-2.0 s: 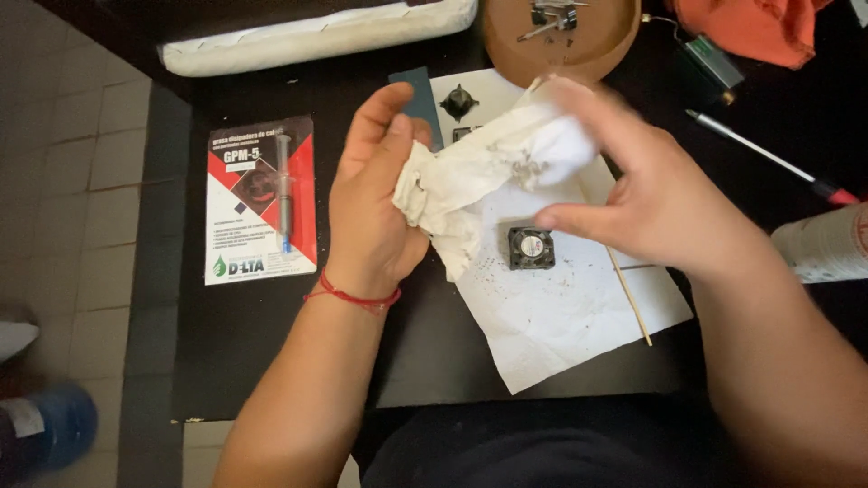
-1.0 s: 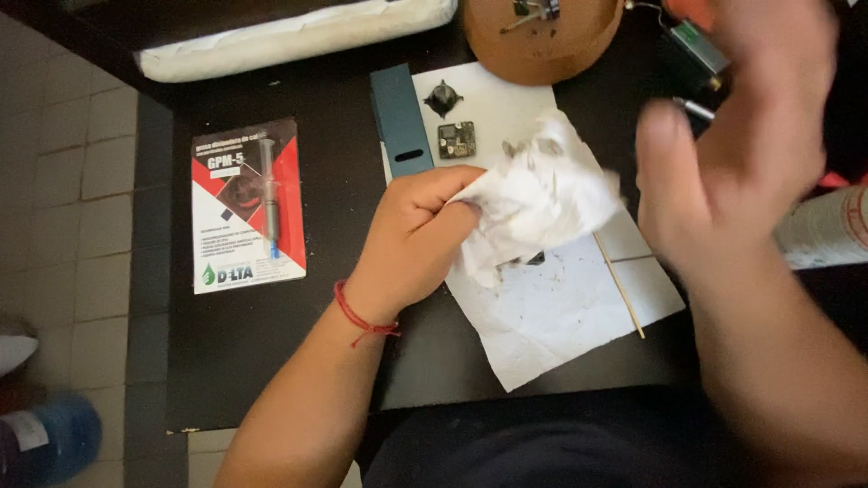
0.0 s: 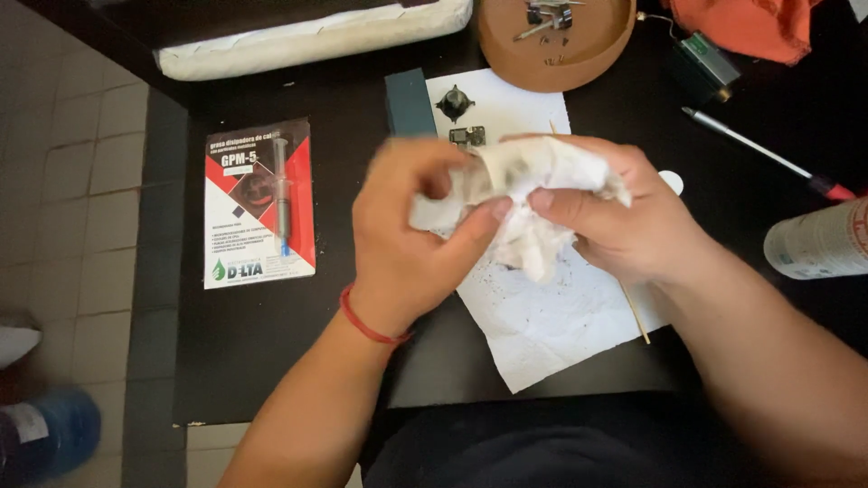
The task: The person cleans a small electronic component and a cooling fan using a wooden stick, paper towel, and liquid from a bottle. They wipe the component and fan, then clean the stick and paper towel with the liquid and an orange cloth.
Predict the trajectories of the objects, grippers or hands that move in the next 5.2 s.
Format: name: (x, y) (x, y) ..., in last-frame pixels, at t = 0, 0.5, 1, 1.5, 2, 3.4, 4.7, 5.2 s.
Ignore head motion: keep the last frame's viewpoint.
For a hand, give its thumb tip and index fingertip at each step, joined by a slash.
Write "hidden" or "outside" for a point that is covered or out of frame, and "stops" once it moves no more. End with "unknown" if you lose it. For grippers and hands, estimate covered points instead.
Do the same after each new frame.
crumpled white paper towel: (529, 190) (531, 206) (528, 156) (511, 186) (550, 179) (575, 202) (562, 246) (566, 259)
white plastic bottle with red label: (823, 240) (823, 240) (823, 240) (823, 240) (823, 240) (823, 240) (722, 198) (646, 204)
left hand: (496, 204)/(474, 166) (503, 215)/(508, 164) (466, 193)/(478, 167) (483, 197)/(490, 151) (526, 202)/(542, 193) (543, 208)/(558, 196) (553, 247)/(609, 209) (571, 222)/(606, 221)
right hand: (531, 210)/(507, 156) (529, 232)/(517, 149) (509, 217)/(525, 130) (502, 206)/(512, 213) (543, 227)/(548, 135) (554, 220)/(556, 245) (693, 248)/(752, 146) (680, 241)/(675, 148)

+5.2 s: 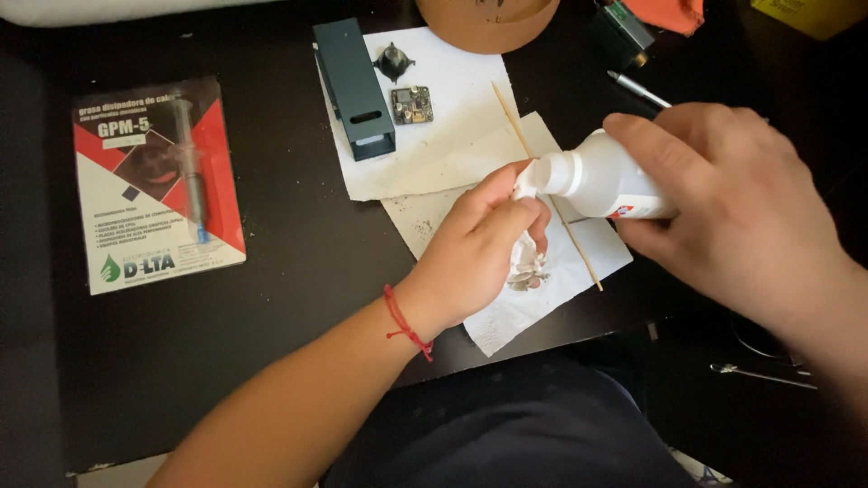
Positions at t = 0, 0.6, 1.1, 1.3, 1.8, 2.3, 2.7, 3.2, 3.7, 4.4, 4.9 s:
crumpled white paper towel: (525, 241) (520, 238) (518, 242) (520, 238) (493, 215) (477, 206) (473, 204) (466, 210) (475, 224) stops
white plastic bottle with red label: (610, 179) (606, 180) (605, 180) (613, 177) (786, 163) (717, 146) stops
white bottle cap: (595, 142) (595, 142) (595, 142) (595, 142) (595, 142) (595, 142) (586, 164) (660, 143) (804, 87) (807, 85) (811, 95)
left hand: (529, 202)/(560, 200) (529, 197)/(548, 212) (531, 198)/(547, 214) (531, 198)/(558, 200) (494, 196)/(539, 155) (484, 188)/(524, 145) (481, 185)/(519, 141) (474, 190)/(516, 142) (480, 203)/(524, 158) (484, 203)/(528, 160) (485, 207)/(524, 160)
right hand: (621, 215)/(618, 125) (617, 214)/(609, 127) (609, 205)/(609, 127) (621, 228)/(620, 124) (721, 187)/(803, 132) (713, 175)/(816, 115) (623, 184)/(600, 176) (674, 163)/(660, 127) (794, 101)/(802, 55) (789, 102)/(829, 32) (764, 99)/(802, 76)

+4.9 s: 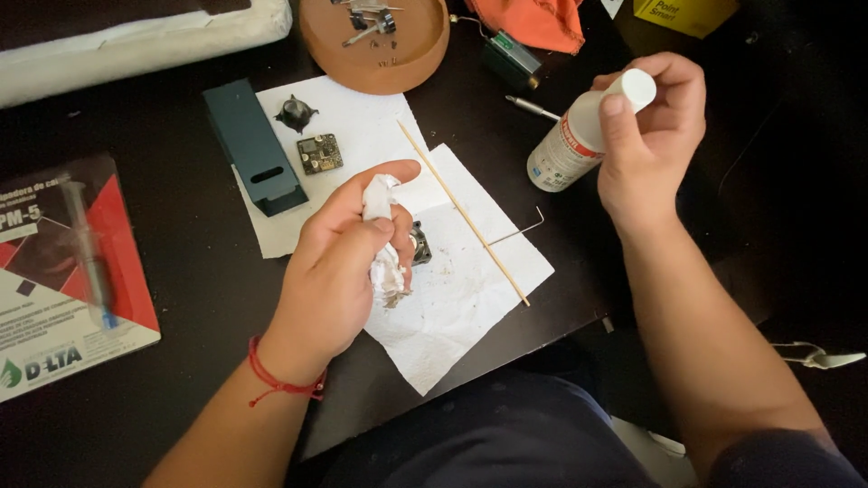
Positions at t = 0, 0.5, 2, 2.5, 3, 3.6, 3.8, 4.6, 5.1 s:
crumpled white paper towel: (384, 244) (382, 245) (380, 237) (381, 184) (464, 162) (375, 211) (379, 231) (405, 211) (404, 215)
small black cooling fan: (419, 244) (419, 244) (419, 244) (419, 244) (400, 245) (356, 210) (370, 222) (371, 213) (360, 209)
white bottle cap: (632, 91) (625, 96) (578, 114) stops
left hand: (385, 227)/(417, 177) (379, 225)/(417, 178) (377, 222)/(406, 171) (371, 222)/(339, 126) (411, 271)/(407, 219) (377, 240)/(356, 178) (384, 247)/(373, 186) (379, 241)/(367, 186) (369, 236)/(357, 184)
right hand: (610, 97)/(641, 73) (615, 106)/(622, 70) (640, 144)/(693, 117) (403, 193)/(399, 146) (472, 163)/(459, 113) (401, 204)/(373, 197) (382, 222)/(377, 216) (388, 213)/(386, 202) (393, 205)/(383, 208)

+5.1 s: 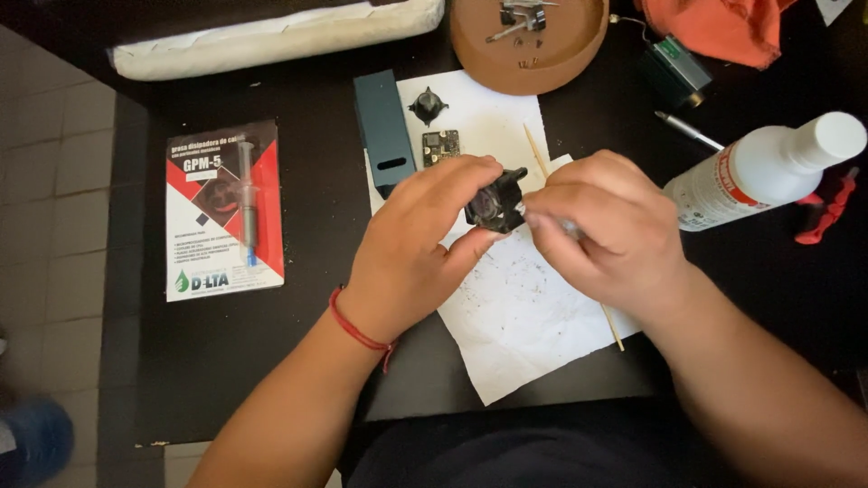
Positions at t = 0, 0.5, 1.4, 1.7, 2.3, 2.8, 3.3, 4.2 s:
crumpled white paper towel: (542, 217) (547, 217) (535, 241) (554, 211) (568, 217) (560, 206) (581, 198) (623, 182)
small black cooling fan: (496, 201) (502, 238) (488, 207) (501, 221) (498, 216) (501, 219) (503, 220) (510, 209)
left hand: (497, 228)/(499, 174) (533, 278)/(515, 191) (493, 238)/(492, 173) (525, 249)/(509, 182) (520, 257)/(514, 177) (508, 248)/(515, 180) (510, 249)/(515, 180) (508, 243)/(503, 174)
right hand: (533, 203)/(522, 205) (514, 230)/(514, 215) (510, 231)/(507, 229) (530, 210)/(527, 204) (543, 194)/(529, 197) (534, 195)/(536, 182) (540, 200)/(529, 204) (599, 159)/(604, 160)

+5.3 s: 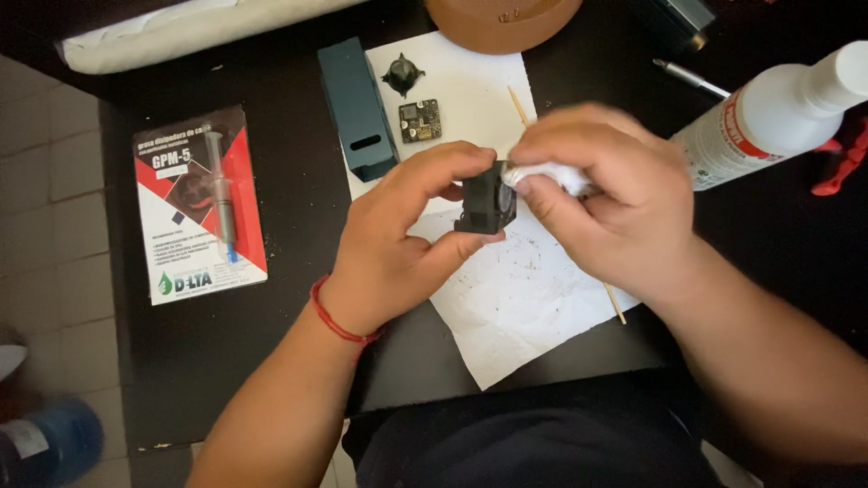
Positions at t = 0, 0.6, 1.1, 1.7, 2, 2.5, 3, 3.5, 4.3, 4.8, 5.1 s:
crumpled white paper towel: (547, 176) (544, 182) (566, 197) (551, 200) (533, 201) (528, 188) (503, 200) (497, 194) (518, 202) (514, 210) (496, 213)
small black cooling fan: (487, 199) (485, 199) (491, 200) (469, 187) (462, 180) (463, 179) (471, 183) stops
left hand: (503, 232)/(486, 162) (502, 229)/(487, 162) (494, 226)/(485, 177) (469, 209)/(453, 186) (477, 210)/(444, 167) (480, 217)/(452, 148) (486, 221)/(467, 148) (485, 220)/(468, 148) stops
right hand: (519, 168)/(516, 157) (514, 171)/(513, 167) (531, 183)/(545, 174) (529, 192)/(524, 177) (502, 207)/(496, 179) (511, 177)/(502, 173) (503, 188)/(504, 193) (504, 204)/(500, 207) (521, 201)/(509, 191) (511, 193)/(506, 205) (511, 188)/(511, 219)

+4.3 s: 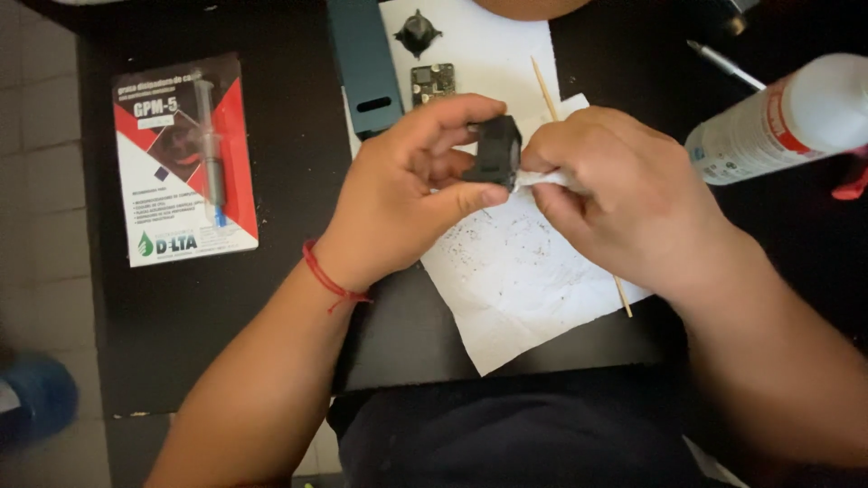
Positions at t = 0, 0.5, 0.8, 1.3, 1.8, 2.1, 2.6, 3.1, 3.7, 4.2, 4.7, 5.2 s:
crumpled white paper towel: (542, 179) (540, 187) (521, 189) (554, 186) (650, 151) (614, 167) (522, 181) (603, 192) (584, 221) (594, 224) (591, 228) (716, 213)
small black cooling fan: (495, 152) (495, 161) (498, 155) (501, 152) (489, 140) (478, 144) (492, 140) (499, 163) (502, 192) (513, 195) (506, 194) (516, 176)
left hand: (506, 200)/(497, 115) (505, 206)/(497, 120) (506, 203)/(502, 119) (521, 206)/(502, 110) (482, 188)/(460, 108) (476, 197)/(450, 122) (473, 194)/(471, 140) (512, 200)/(469, 187) (525, 207)/(481, 187) (528, 206)/(517, 123) (555, 249)/(510, 139) (507, 231)/(542, 109)
right hand: (545, 179)/(535, 166) (537, 169)/(532, 181) (540, 163)/(538, 196) (544, 182)/(599, 168) (662, 117)/(706, 96) (594, 167)/(638, 137) (537, 169)/(532, 193) (577, 176)/(621, 158) (578, 202)/(612, 176) (608, 197)/(617, 158) (605, 201)/(617, 172) (742, 175)/(774, 140)

